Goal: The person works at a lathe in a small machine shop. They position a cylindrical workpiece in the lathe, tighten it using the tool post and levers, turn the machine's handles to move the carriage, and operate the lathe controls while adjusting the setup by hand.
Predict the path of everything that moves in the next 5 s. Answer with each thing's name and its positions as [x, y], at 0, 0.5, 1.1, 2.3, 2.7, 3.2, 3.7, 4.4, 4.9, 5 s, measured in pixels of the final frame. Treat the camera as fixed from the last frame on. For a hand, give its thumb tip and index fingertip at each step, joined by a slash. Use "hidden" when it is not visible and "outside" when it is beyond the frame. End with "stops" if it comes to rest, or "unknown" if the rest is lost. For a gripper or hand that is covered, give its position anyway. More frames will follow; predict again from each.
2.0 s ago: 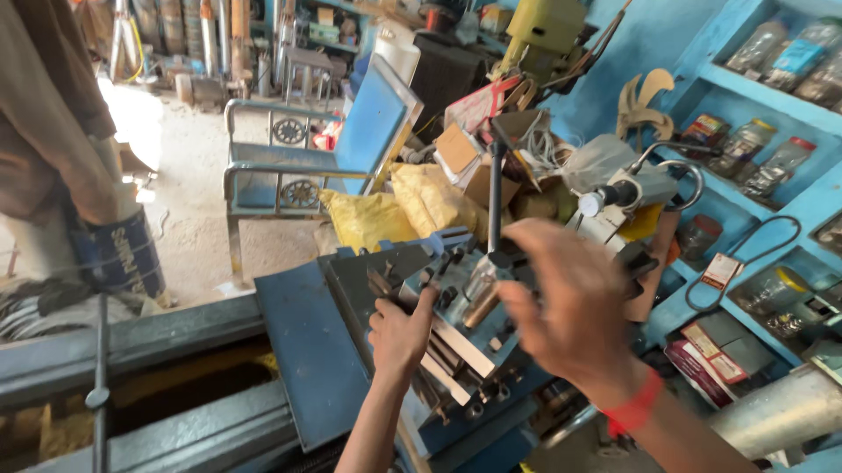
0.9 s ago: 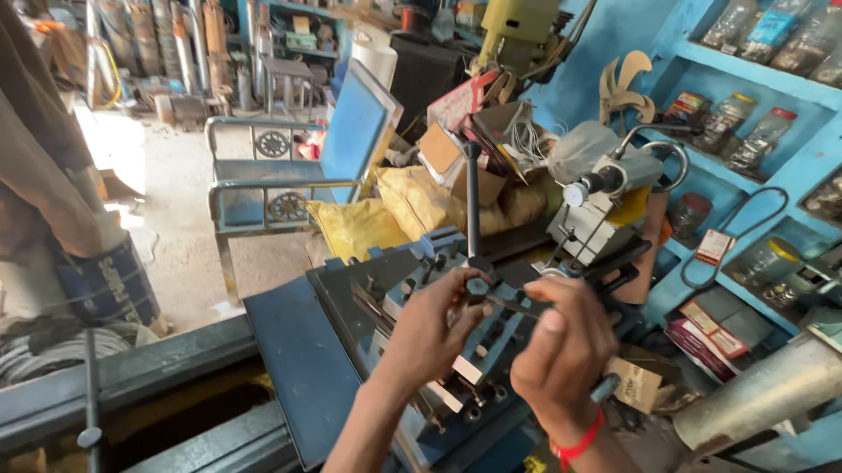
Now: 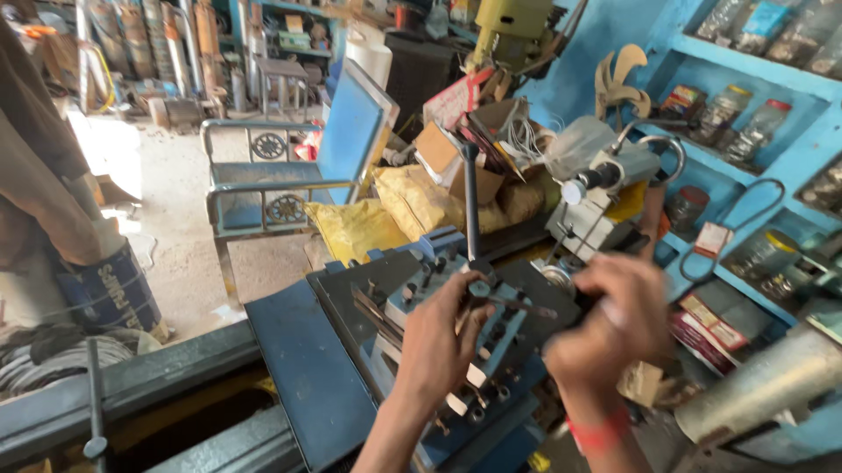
T-handle socket wrench: [482, 292] [480, 288] [479, 285] [523, 292] [527, 289] [536, 284] stops
left hand: [488, 307]/[477, 277] [484, 307]/[477, 271] [483, 304]/[474, 273] [482, 378]/[384, 329] [431, 330]/[358, 327] [408, 313]/[356, 310] [406, 299]/[372, 280] [405, 310]/[352, 298] [402, 302]/[359, 290] [402, 303]/[359, 290]
right hand: [598, 272]/[574, 270] [571, 258]/[552, 257] [535, 256]/[528, 269] [550, 282]/[555, 305] [509, 252]/[488, 261] [487, 289]/[478, 281] [490, 297]/[491, 291] [489, 292]/[487, 282] [489, 298]/[492, 290] [490, 297]/[495, 287]

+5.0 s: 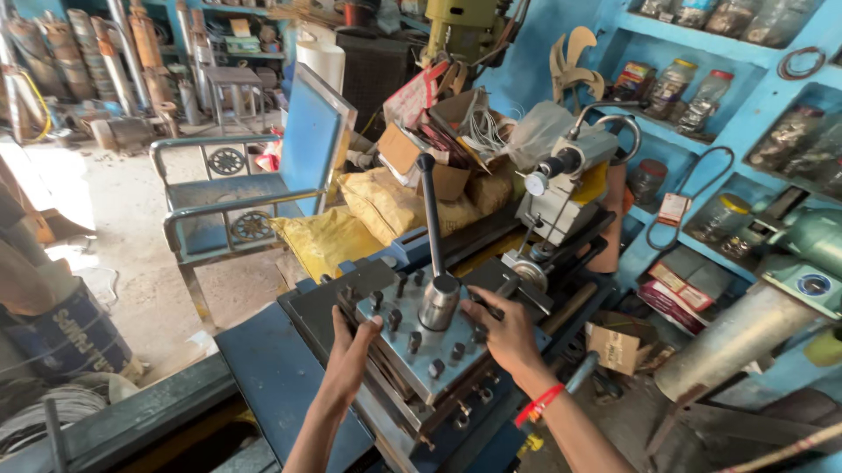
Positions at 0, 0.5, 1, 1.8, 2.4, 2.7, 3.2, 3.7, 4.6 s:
left hand: [377, 320]/[333, 309] [378, 325]/[338, 311] [380, 321]/[337, 310] [346, 321]/[333, 309] [354, 343]/[360, 329] [355, 344]/[361, 333] stops

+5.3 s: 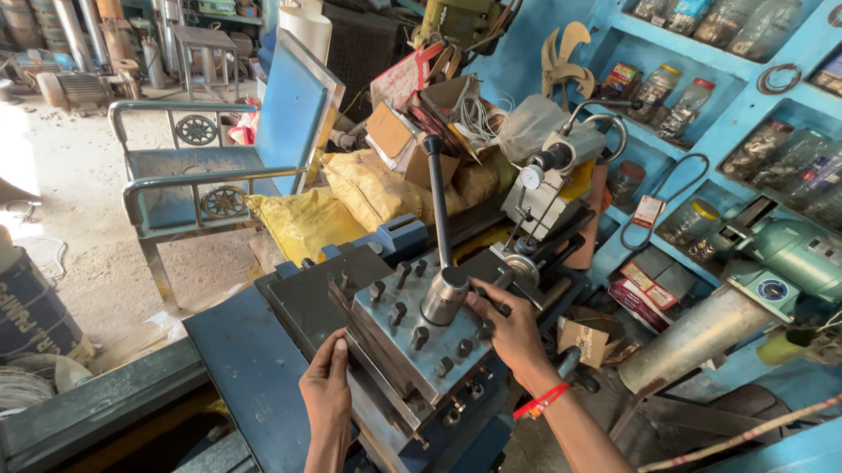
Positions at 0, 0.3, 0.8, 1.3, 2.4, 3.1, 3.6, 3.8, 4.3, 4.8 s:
square steel tool post with bolts: [432, 326] [429, 326] [437, 324] [435, 326] [426, 348] [437, 334] [435, 334] [440, 333] stops
locking lever with black knob: [438, 202] [438, 202] [438, 202] [462, 235] [308, 245] [473, 227] [478, 215] stops
left hand: [342, 333]/[347, 324] [346, 336]/[347, 322] [429, 309]/[378, 253] [446, 325]/[398, 262] [448, 334]/[416, 265] [465, 328]/[401, 266] stops
right hand: [467, 296]/[464, 281] [467, 298]/[462, 283] [461, 225]/[457, 186] [469, 246]/[477, 211] [253, 232]/[306, 229] [479, 170]/[480, 175] [367, 86]/[379, 64] [343, 124]/[392, 119] [270, 96]/[317, 87] [355, 149]/[372, 113]

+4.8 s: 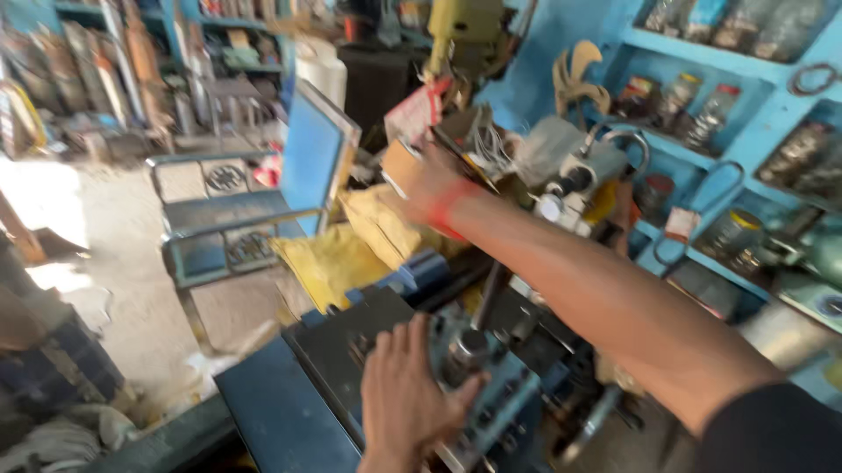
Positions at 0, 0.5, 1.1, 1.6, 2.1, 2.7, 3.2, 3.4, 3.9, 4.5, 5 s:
T-handle socket wrench: [524, 328] [524, 328] [524, 328] [522, 333] [573, 315] [419, 444] [398, 416] [400, 404] [385, 405] [412, 402] [424, 406]
square steel tool post with bolts: [467, 388] [463, 389] [464, 388] [452, 401] stops
left hand: [487, 378]/[422, 312] [488, 371]/[420, 308] [494, 385]/[414, 310] [386, 359]/[347, 337] [387, 386]/[379, 365] [450, 426]/[441, 355] [448, 394]/[464, 357] [443, 390]/[462, 359] [441, 390]/[458, 366] [447, 403]/[447, 373] [460, 405]/[451, 370]
right hand: [370, 198]/[385, 161] [491, 210]/[491, 212] [532, 333]/[525, 297] [518, 324]/[508, 305] [587, 300]/[584, 291] [489, 363]/[501, 335] [456, 369]/[482, 331] [450, 347]/[491, 333] [436, 353]/[471, 335] [434, 360]/[458, 348] [443, 352]/[467, 351]

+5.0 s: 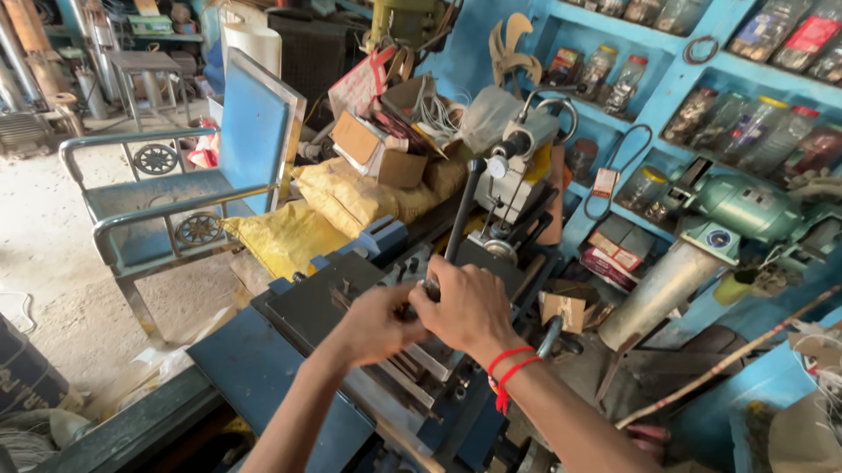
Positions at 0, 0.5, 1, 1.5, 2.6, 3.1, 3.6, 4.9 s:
T-handle socket wrench: [424, 294] [442, 290] [437, 293] [432, 293] [428, 308] [414, 277] [387, 278] [386, 291]
left hand: [435, 332]/[424, 306] [454, 295]/[416, 322] [442, 308]/[429, 311] [448, 317]/[424, 315] [413, 316]/[406, 283] [359, 298]/[355, 279] [398, 321]/[397, 289] [403, 312]/[415, 278]
right hand: [418, 289]/[438, 286] [532, 297]/[519, 262] [553, 278]/[528, 263] [523, 253]/[499, 249] [414, 296]/[439, 290] [403, 249]/[428, 263] [387, 255]/[414, 260] [399, 264]/[425, 266]

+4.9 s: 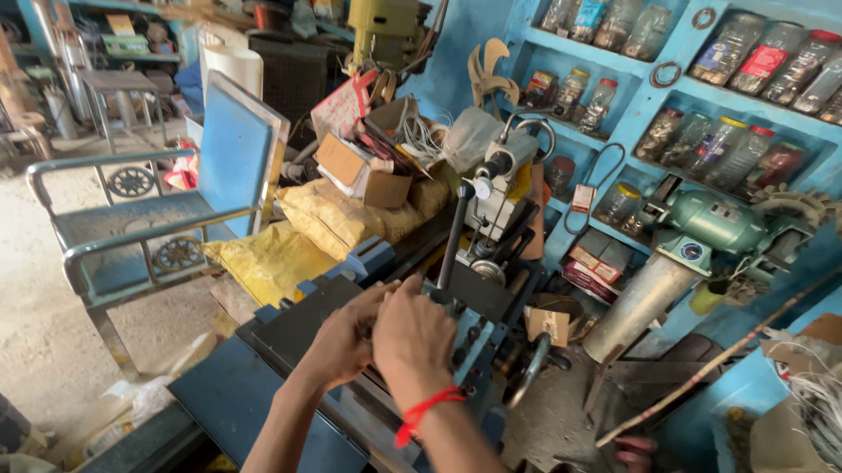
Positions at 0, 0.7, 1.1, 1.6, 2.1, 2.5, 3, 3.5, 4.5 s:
T-handle socket wrench: [375, 319] [431, 313] [427, 316] [440, 308] [419, 305] [398, 322] [380, 306] [353, 300] hidden
left hand: [393, 340]/[404, 305] [435, 262]/[431, 303] [412, 259]/[413, 302] [402, 259]/[410, 289] [401, 276]/[417, 299] [357, 302]/[363, 291] [373, 328]/[364, 293] [351, 298]/[360, 266] [362, 268]/[384, 267]
right hand: [387, 291]/[413, 292] [419, 318]/[422, 323] [419, 321]/[420, 330] [428, 315]/[426, 324] [429, 311]/[437, 316] [391, 317]/[399, 291] [379, 280]/[400, 273] [357, 289]/[380, 282] [375, 293]/[380, 285]

